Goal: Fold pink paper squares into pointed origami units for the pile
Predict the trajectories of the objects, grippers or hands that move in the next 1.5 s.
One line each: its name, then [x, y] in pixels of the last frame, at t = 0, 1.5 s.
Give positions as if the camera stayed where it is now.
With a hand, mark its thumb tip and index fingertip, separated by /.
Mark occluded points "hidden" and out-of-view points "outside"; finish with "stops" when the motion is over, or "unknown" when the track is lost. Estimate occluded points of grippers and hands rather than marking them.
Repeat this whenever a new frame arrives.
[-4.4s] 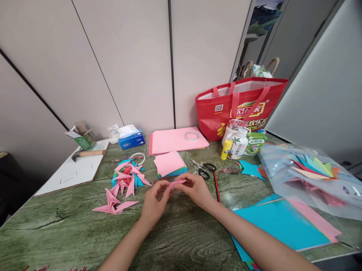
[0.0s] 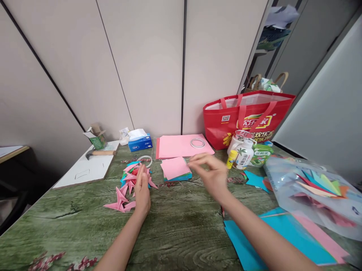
pink paper square: [175, 167] [183, 191]
left hand: [145, 174]/[145, 166] [175, 188]/[176, 182]
right hand: [192, 166]/[191, 165] [188, 187]/[189, 185]

